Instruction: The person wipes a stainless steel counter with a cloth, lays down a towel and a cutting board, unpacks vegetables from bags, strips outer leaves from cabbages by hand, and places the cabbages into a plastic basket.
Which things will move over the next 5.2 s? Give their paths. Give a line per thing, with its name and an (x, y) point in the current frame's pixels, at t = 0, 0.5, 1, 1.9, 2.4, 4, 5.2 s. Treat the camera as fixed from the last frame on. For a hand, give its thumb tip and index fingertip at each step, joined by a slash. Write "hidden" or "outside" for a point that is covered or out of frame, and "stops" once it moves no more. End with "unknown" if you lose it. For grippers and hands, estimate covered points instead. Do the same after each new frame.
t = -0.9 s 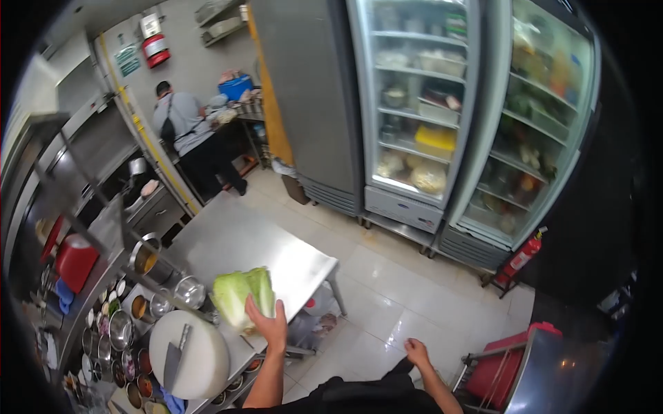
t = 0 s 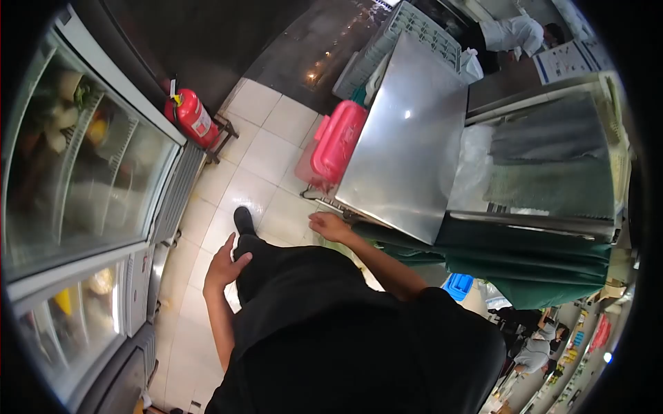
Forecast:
white perforated plastic basket: hidden hidden (384, 61) (362, 54) (363, 53) (258, 356) outside
large white plastic tub: hidden (378, 61) (382, 51) (356, 44) (357, 46) (374, 79) hidden
left hand: (251, 255)/(232, 233) (202, 149)/(194, 133) (338, 64)/(333, 68) (328, 49)/(323, 57) (335, 51)/(330, 57) (301, 118)/(307, 120) outside
right hand: (311, 221)/(311, 214) (353, 81)/(369, 71) (354, 71)/(365, 66) (327, 53)/(330, 54) (335, 52)/(337, 54) (223, 372)/(223, 370) outside

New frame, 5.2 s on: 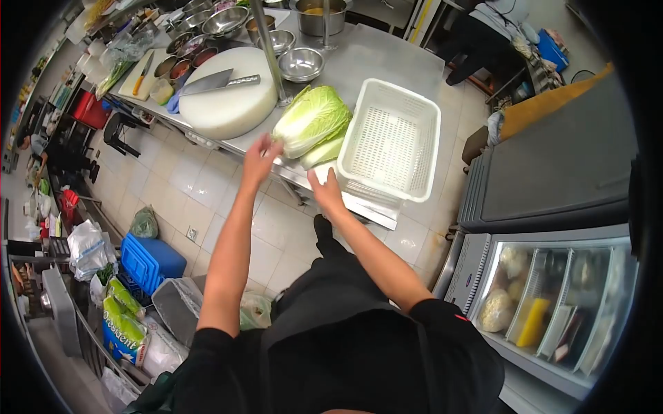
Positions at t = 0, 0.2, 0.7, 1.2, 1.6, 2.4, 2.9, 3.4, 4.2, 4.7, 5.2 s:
napa cabbage: (311, 122) (311, 121) (286, 103) (380, 120) (371, 132) hidden hidden (379, 135) stops
left hand: (281, 145)/(266, 134) (293, 100)/(283, 106) (275, 101)/(269, 99) (381, 117)/(365, 107) (335, 141)/(329, 129) (236, 279)/(225, 284) (231, 273)/(220, 277) (223, 264)/(213, 271) (156, 240)/(159, 243) (145, 209)/(148, 209) (175, 207)/(179, 205)
right hand: (310, 170)/(330, 163) (318, 127)/(343, 139) (294, 107)/(310, 106) (398, 120)/(403, 113) (385, 132)/(400, 135) (273, 177)/(275, 171) (262, 182)/(262, 178) (240, 247)/(247, 232) (221, 204)/(230, 204) (194, 190)/(203, 188) (221, 249)/(231, 252)

